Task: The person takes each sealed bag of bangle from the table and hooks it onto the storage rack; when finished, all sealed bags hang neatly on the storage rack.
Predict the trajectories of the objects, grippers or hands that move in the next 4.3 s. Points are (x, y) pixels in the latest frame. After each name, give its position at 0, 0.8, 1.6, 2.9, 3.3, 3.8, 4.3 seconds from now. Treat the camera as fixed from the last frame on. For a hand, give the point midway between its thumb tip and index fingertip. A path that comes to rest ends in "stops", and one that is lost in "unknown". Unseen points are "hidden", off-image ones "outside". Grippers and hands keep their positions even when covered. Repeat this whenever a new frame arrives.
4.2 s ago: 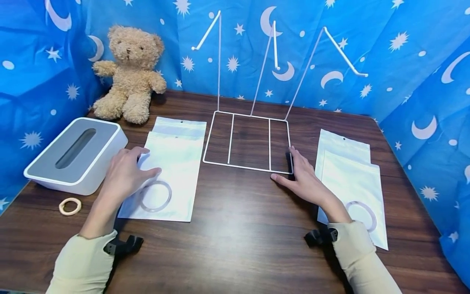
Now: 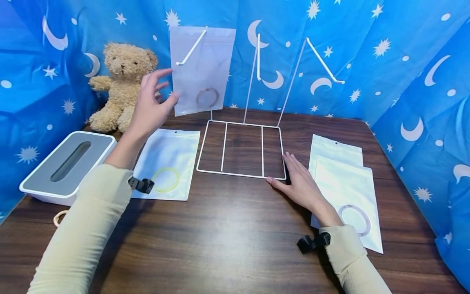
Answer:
white sealed bag with brown bangle: (201, 71) (200, 62) stops
white sealed bag with yellow bangle: (168, 163) (167, 163) (163, 166) (228, 133) (238, 123) (242, 119) (248, 93)
left hand: (178, 84) (157, 154) (158, 146) (199, 122) (214, 116) (219, 110) (231, 85)

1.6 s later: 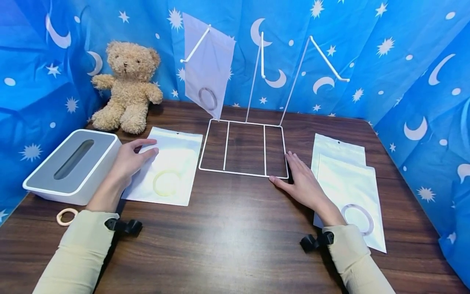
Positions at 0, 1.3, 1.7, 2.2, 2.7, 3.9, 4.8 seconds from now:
white sealed bag with yellow bangle: (166, 165) (233, 131) (243, 122) (247, 118) (252, 92) (255, 80) (252, 76)
left hand: (161, 145) (204, 121) (218, 114) (223, 109) (235, 84) (241, 80) (209, 150)

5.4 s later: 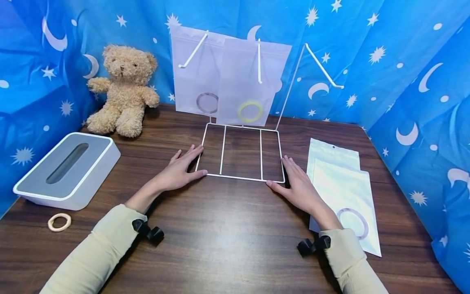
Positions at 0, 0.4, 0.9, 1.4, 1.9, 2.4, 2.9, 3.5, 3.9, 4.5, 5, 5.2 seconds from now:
white sealed bag with mottled purple bangle: (345, 206) (345, 206) (345, 206) (344, 204) (351, 207) (353, 209) (355, 209) (351, 193) (338, 168) (342, 140) (339, 136) (332, 132)

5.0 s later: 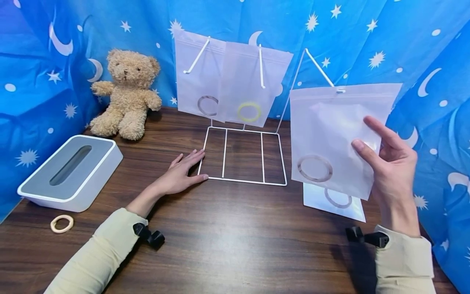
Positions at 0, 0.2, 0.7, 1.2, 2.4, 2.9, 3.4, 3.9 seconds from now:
white sealed bag with mottled purple bangle: (339, 140) (331, 135) (310, 103) (298, 95) (299, 90) stops
white sealed bag with pinkish bangle: (333, 201) (333, 201) (333, 201) (333, 201) (333, 201) (329, 179) (330, 182) (324, 180)
right hand: (365, 133) (358, 126) (333, 101) (324, 95) (356, 155) (350, 172) (345, 173) (347, 169)

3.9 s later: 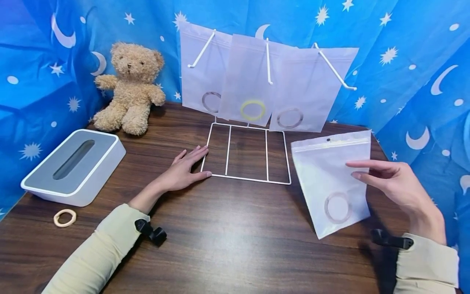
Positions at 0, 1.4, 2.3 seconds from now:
white sealed bag with pinkish bangle: (333, 181) (272, 132) (265, 114)
right hand: (356, 169) (301, 129) (290, 109)

